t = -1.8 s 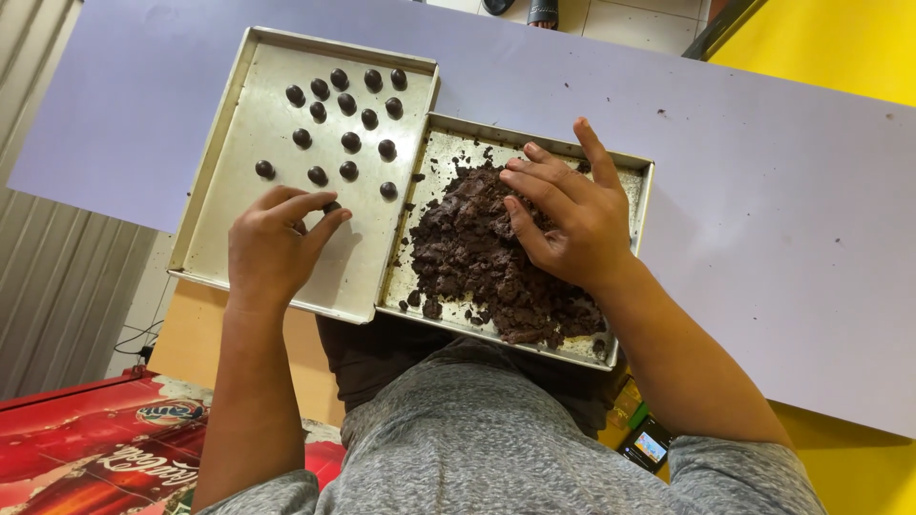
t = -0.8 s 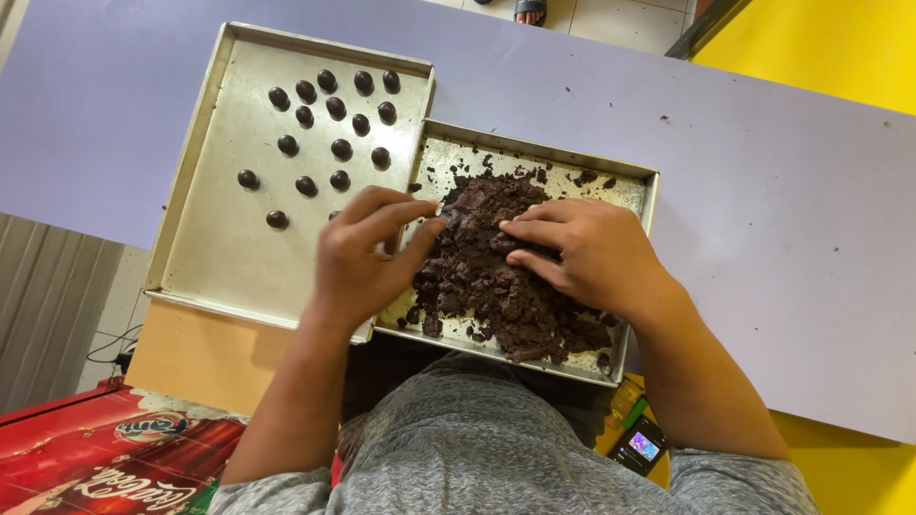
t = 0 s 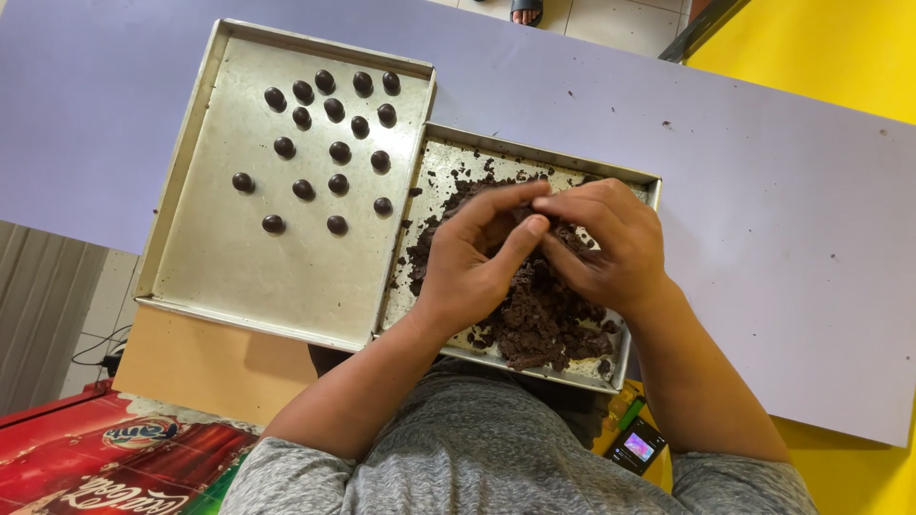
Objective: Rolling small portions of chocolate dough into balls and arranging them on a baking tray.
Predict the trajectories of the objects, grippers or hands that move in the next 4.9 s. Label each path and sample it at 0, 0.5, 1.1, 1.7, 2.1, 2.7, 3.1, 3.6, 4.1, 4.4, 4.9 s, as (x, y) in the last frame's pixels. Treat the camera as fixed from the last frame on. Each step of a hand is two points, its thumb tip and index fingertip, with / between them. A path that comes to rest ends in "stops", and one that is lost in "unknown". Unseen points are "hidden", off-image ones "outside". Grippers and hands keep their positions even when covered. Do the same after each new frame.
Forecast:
chocolate dough ball: (527, 215) (543, 211) (532, 213) (535, 220) (520, 225) (499, 231) (486, 235) hidden hidden hidden hidden
left hand: (535, 224)/(547, 185) (527, 216)/(536, 194) (516, 216)/(530, 173) (501, 206)/(522, 166) (412, 175)/(489, 128) (397, 187)/(481, 128) (378, 189)/(454, 128) (404, 184)/(484, 134) (395, 186)/(481, 134) (391, 190)/(470, 139) (399, 187)/(490, 138)
right hand: (532, 233)/(539, 199) (553, 212)/(550, 200) (533, 216)/(530, 208) (535, 225)/(542, 205) (492, 295)/(468, 242) (514, 269)/(494, 220) (508, 288)/(492, 237) (480, 342)/(451, 291) (489, 274)/(473, 234) (481, 302)/(461, 260) (497, 275)/(480, 226)

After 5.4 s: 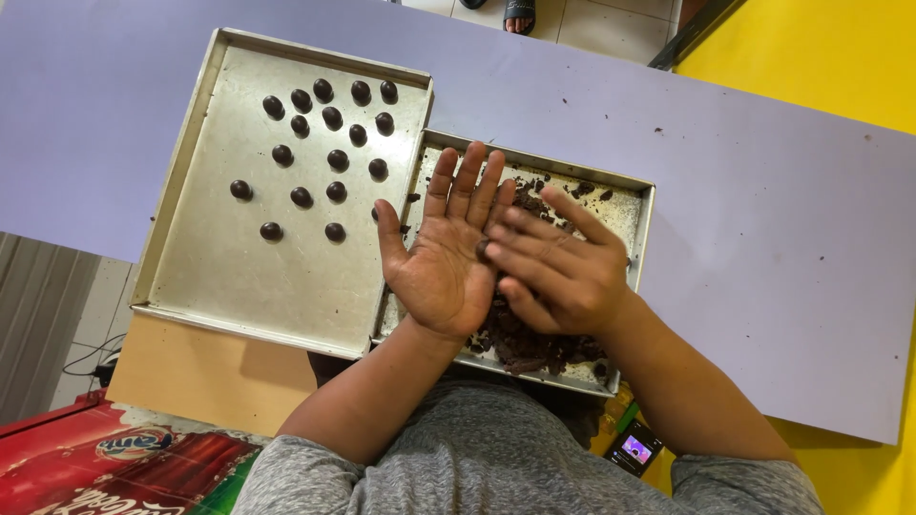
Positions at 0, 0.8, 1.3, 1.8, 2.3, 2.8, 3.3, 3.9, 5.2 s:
left hand: (377, 203)/(451, 153) (377, 205)/(452, 162) (385, 204)/(456, 174) (408, 202)/(496, 177) (390, 206)/(468, 173) (380, 211)/(461, 173) (377, 213)/(455, 169) (379, 212)/(456, 172) (366, 216)/(441, 175)
right hand: (502, 281)/(487, 254) (486, 303)/(467, 273) (483, 285)/(465, 252) (487, 297)/(468, 241) (493, 292)/(469, 238) (490, 355)/(460, 307) (480, 322)/(457, 274) (480, 322)/(457, 274) (494, 281)/(475, 258)

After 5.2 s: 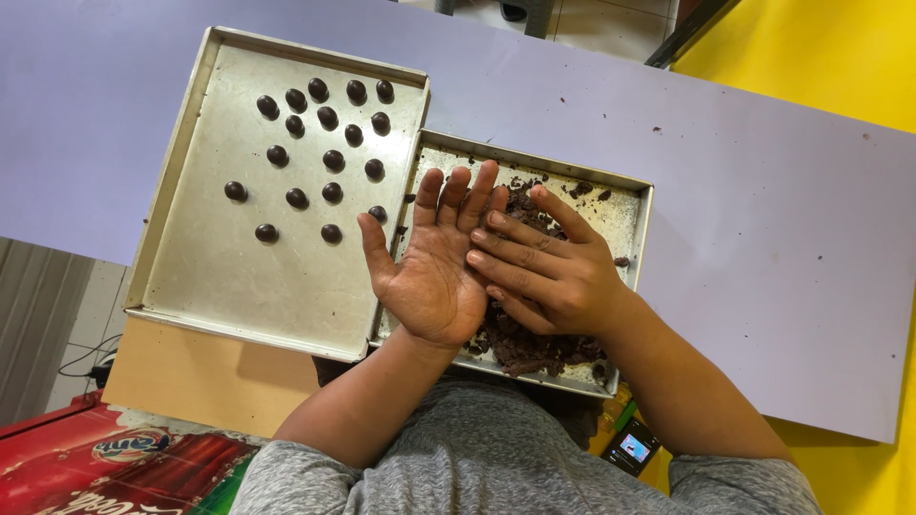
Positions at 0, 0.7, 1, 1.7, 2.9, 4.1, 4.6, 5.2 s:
left hand: (362, 218)/(438, 177) (368, 216)/(444, 178) (369, 215)/(446, 175) (371, 214)/(445, 177) (377, 210)/(461, 177) (368, 208)/(447, 177) stops
right hand: (492, 283)/(472, 260) (493, 294)/(471, 275) (486, 299)/(468, 278) (500, 299)/(481, 276) (481, 311)/(458, 257) (480, 343)/(454, 310) (485, 297)/(462, 260) (478, 320)/(454, 262)

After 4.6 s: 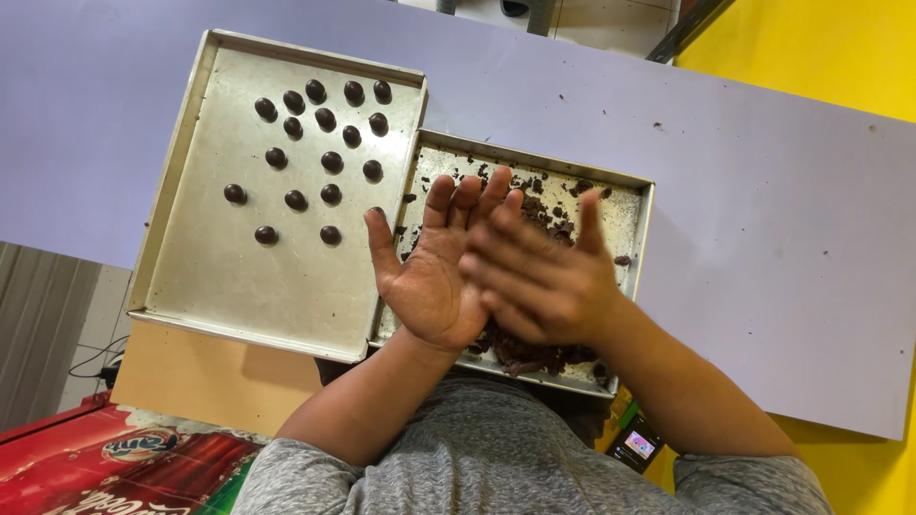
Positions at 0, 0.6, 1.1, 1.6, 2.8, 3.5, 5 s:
left hand: (367, 214)/(445, 185) (371, 215)/(446, 181) (366, 211)/(437, 179) (362, 213)/(426, 187) (397, 205)/(476, 156) (397, 203)/(480, 155) (314, 142)/(269, 187)
right hand: (483, 298)/(459, 262) (476, 322)/(451, 264) (489, 349)/(454, 286) (496, 380)/(445, 314) (491, 357)/(454, 301) (500, 316)/(475, 248) (575, 190)/(553, 183)

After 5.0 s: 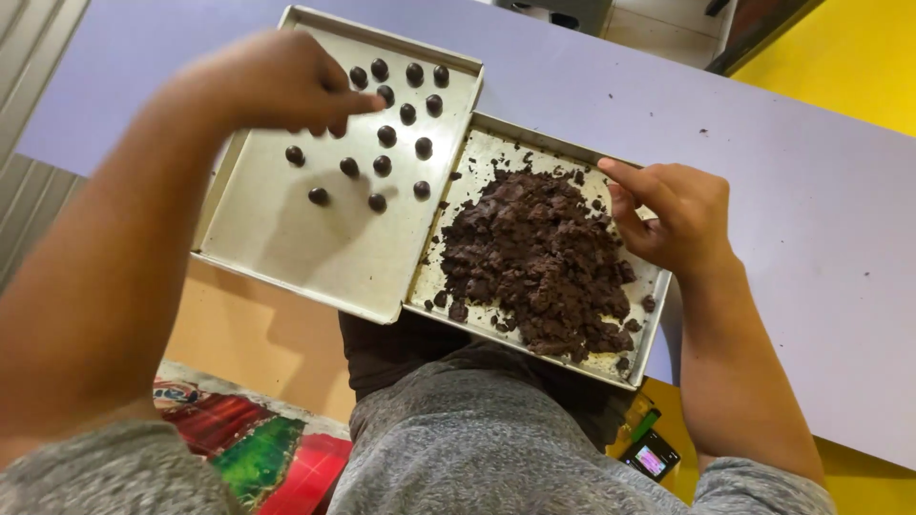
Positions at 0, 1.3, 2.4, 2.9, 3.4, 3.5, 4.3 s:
left hand: (385, 103)/(335, 142) (565, 231)/(565, 215) (584, 223)/(593, 210) (590, 221)/(590, 212) (589, 223)/(589, 216) (589, 222)/(591, 216) (585, 216)/(593, 188)
right hand: (623, 178)/(603, 166) (560, 249)/(561, 207) (571, 238)/(567, 220) (573, 245)/(564, 228) (584, 238)/(575, 229) (590, 232)/(578, 223) (592, 218)/(601, 186)

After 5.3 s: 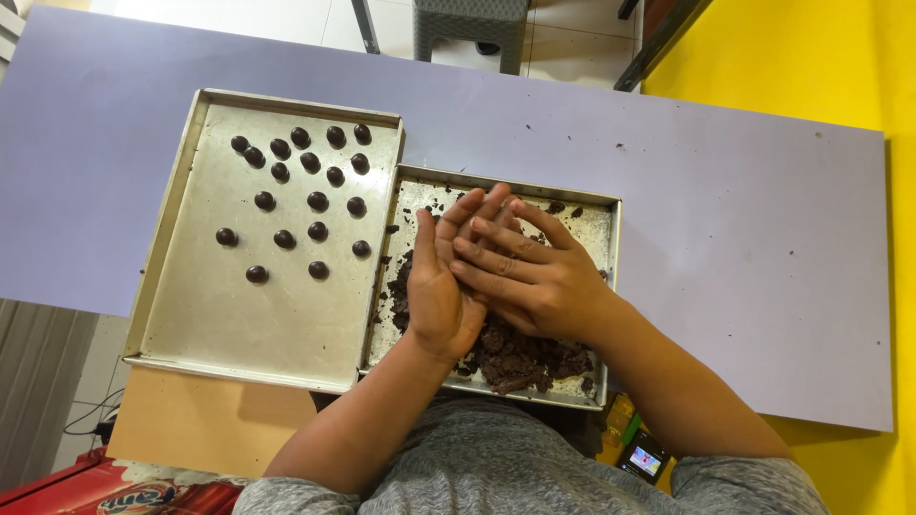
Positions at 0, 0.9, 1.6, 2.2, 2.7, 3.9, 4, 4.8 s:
left hand: (417, 213)/(480, 195) (406, 230)/(478, 195) (373, 240)/(444, 181) (387, 244)/(467, 186) (367, 236)/(437, 173) (389, 236)/(462, 181) (367, 234)/(428, 180) (401, 238)/(486, 190)
right hand: (475, 287)/(449, 267) (470, 292)/(460, 286) (467, 339)/(434, 283) (461, 344)/(430, 288) (492, 338)/(462, 310) (492, 328)/(460, 273) (486, 370)/(452, 322) (479, 343)/(441, 278)

